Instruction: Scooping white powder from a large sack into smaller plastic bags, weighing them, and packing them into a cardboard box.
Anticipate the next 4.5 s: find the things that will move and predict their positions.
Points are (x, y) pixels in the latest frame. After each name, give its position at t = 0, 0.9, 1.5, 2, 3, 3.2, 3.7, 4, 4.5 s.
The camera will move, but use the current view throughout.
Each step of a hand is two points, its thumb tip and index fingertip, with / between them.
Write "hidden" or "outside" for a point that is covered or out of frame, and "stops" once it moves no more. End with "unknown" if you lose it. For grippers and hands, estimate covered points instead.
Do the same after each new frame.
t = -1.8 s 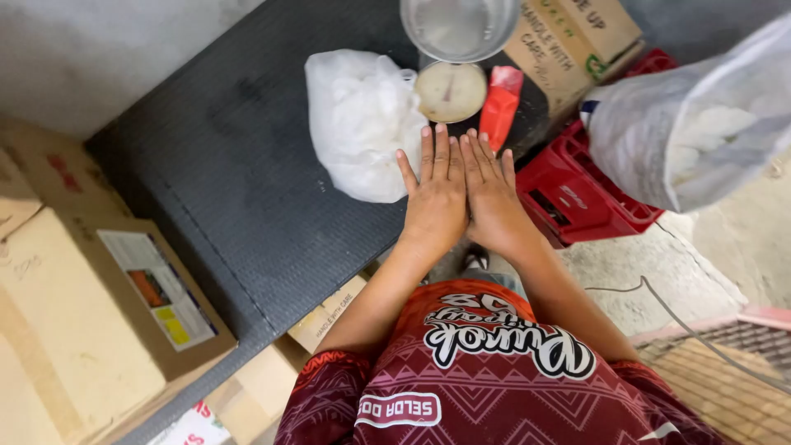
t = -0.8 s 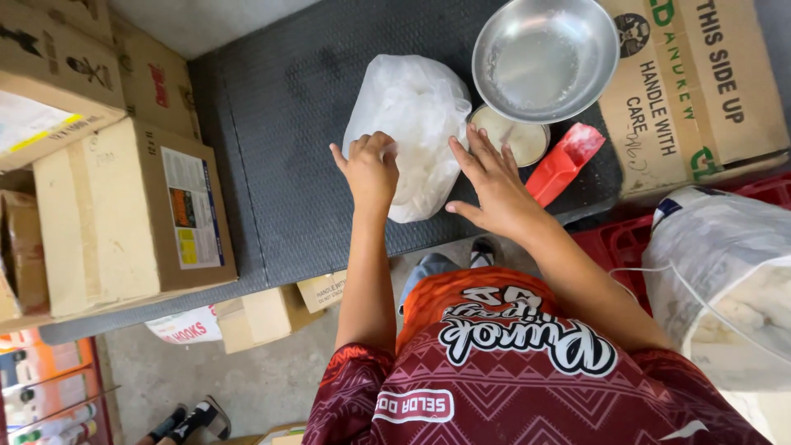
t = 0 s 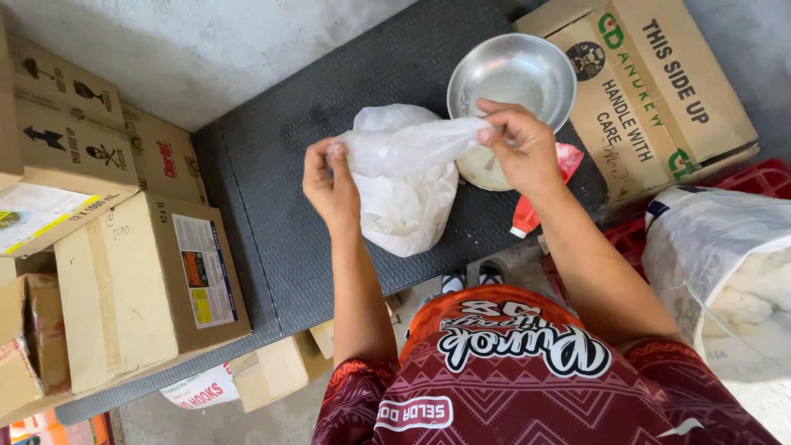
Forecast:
small translucent plastic bag: (412, 146) (389, 159) (402, 180) (406, 174) (426, 170) (417, 184) (419, 171) (431, 150) (510, 111)
left hand: (339, 145)/(342, 144) (370, 146)/(380, 141) (372, 170)/(360, 152) (376, 171)/(379, 175) (381, 180)/(386, 167) (371, 176)/(380, 158) (377, 160)/(383, 147) (379, 129)/(384, 114) (454, 81)/(455, 70)
right hand: (482, 134)/(483, 125) (437, 137)/(445, 91) (435, 167)/(433, 148) (433, 190)/(430, 187) (469, 160)/(462, 149) (450, 195)/(442, 187) (452, 173)/(446, 153) (481, 135)/(475, 127) (554, 120)/(561, 84)

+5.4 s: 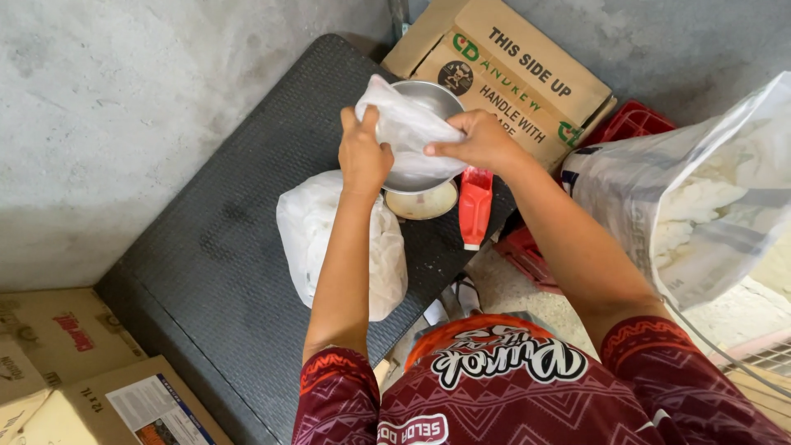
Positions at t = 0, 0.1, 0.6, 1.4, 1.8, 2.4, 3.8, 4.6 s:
small translucent plastic bag: (408, 127) (419, 127) (416, 130) (434, 132) (469, 145) stops
red plastic scoop: (475, 205) (475, 205) (475, 205) (475, 205) (520, 183) (727, 168) outside outside
left hand: (384, 146)/(379, 104) (375, 152)/(387, 114) (383, 142)/(402, 118) (408, 180)/(409, 136) (476, 216)/(475, 179) (562, 224)/(573, 193) (636, 222)/(666, 181) (658, 224)/(671, 179)
right hand: (431, 154)/(435, 139) (440, 130)/(445, 125) (430, 146)/(443, 70) (474, 120)/(510, 66) (504, 210)/(522, 201) (691, 185)/(699, 186) (780, 186)/(777, 191) (784, 178)/(789, 172)

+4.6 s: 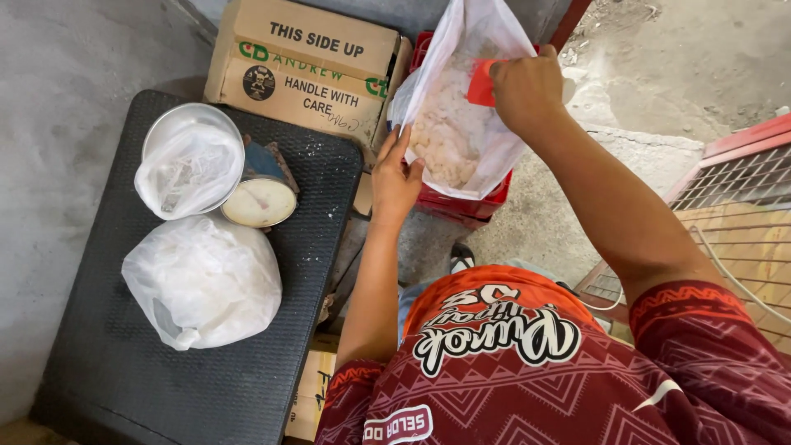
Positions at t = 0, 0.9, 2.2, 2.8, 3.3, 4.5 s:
small translucent plastic bag: (188, 167) (188, 167) (174, 190) (173, 187) (141, 160) (141, 160)
red plastic scoop: (486, 83) (490, 106) (192, 176) (167, 170) (164, 148) (432, 88)
left hand: (420, 162)/(406, 123) (415, 162)/(408, 131) (188, 211)/(166, 200) (199, 216)/(169, 181) (182, 200)/(140, 173) (351, 150)/(337, 115)
right hand: (495, 90)/(499, 84) (512, 120)/(525, 105) (228, 174)/(231, 154) (205, 154)/(214, 154) (227, 145)/(222, 131) (470, 104)/(484, 98)

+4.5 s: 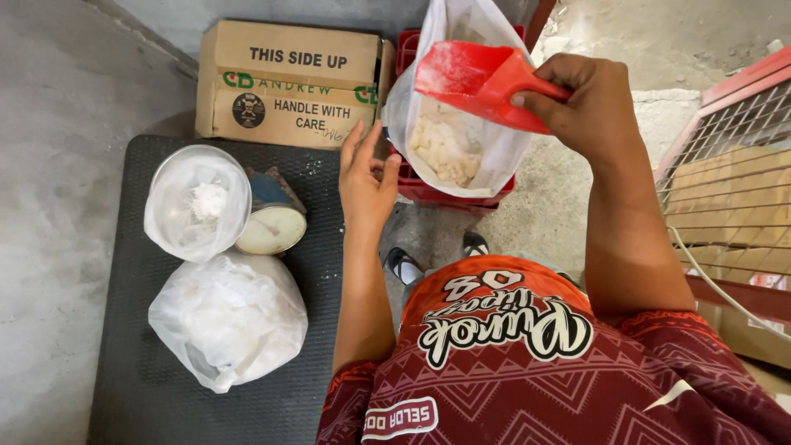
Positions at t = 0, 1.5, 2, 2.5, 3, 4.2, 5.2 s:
small translucent plastic bag: (198, 206) (198, 206) (198, 206) (198, 206) (198, 206) (198, 206) (226, 231)
red plastic scoop: (482, 84) (468, 85) (449, 92) (442, 91) (449, 100) (365, 153) (232, 233)
left hand: (394, 156)/(378, 122) (436, 171)/(410, 133) (430, 172)/(406, 135) (428, 172)/(405, 136) (422, 170)/(400, 133) (288, 210)/(254, 188) (243, 261)/(210, 238)
right hand: (520, 96)/(534, 89) (478, 96)/(485, 88) (463, 106)/(470, 93) (454, 103)/(461, 90) (474, 113)/(480, 89) (404, 159)/(418, 150) (244, 212)/(254, 213)

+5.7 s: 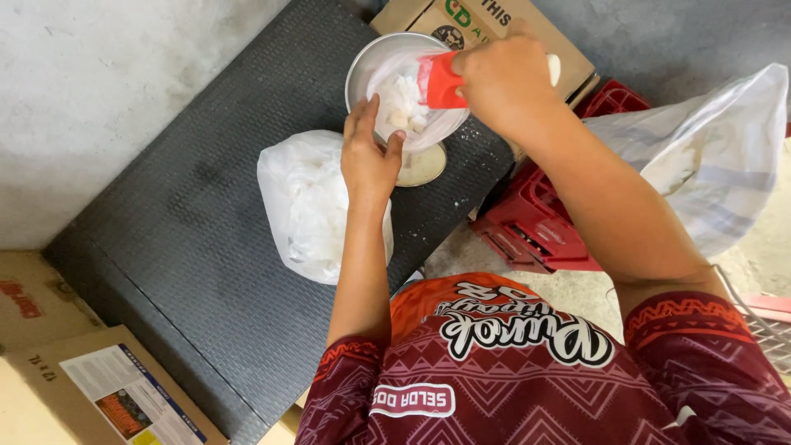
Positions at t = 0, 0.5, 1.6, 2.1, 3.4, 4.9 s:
small translucent plastic bag: (405, 101) (416, 61) stops
red plastic scoop: (442, 80) (522, 84) (772, 116) (729, 149) (705, 128) (734, 130)
left hand: (398, 136)/(375, 96) (460, 110)/(446, 67) (681, 123)/(693, 83) (665, 120)/(676, 76) (658, 128)/(670, 91) (697, 109)/(720, 79)
right hand: (468, 89)/(464, 80) (552, 111)/(569, 103) (788, 146)/outside (745, 167)/(761, 164) (712, 150)/(724, 143) (744, 151)/(761, 148)

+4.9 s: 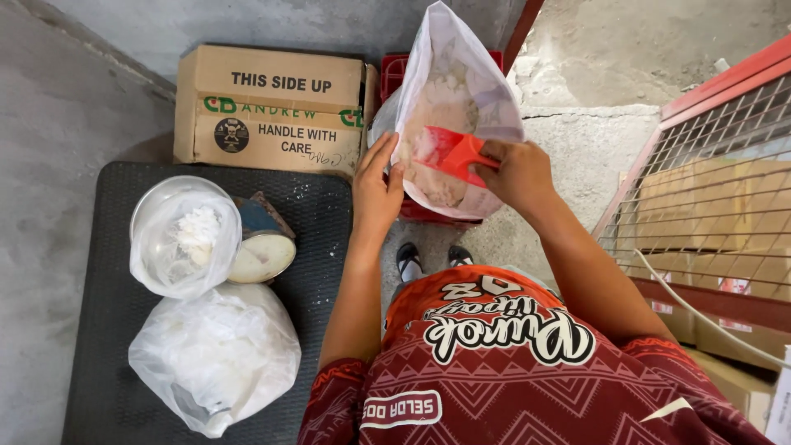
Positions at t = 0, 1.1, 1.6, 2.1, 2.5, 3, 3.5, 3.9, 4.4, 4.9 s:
small translucent plastic bag: (185, 241) (185, 241) (185, 241) (185, 241) (185, 241) (175, 238) (156, 212) stops
red plastic scoop: (451, 155) (401, 148) (387, 133) (267, 129) (228, 198) (204, 202) (205, 189) (289, 128) (375, 89) (403, 98)
left hand: (399, 165)/(395, 135) (380, 187)/(364, 158) (298, 169)/(264, 139) (212, 189)/(173, 167) (200, 245)/(168, 231) (200, 252)/(171, 240) (187, 245)/(151, 230) (252, 184)/(223, 157) (331, 137)/(310, 105) (341, 140)/(324, 110)
right hand: (470, 168)/(482, 157) (420, 156)/(431, 142) (415, 148)/(426, 137) (304, 134)/(320, 120) (253, 197)/(253, 175) (219, 189)/(221, 185) (237, 185)/(235, 166) (323, 136)/(333, 119) (409, 102)/(424, 88) (424, 106)/(441, 91)

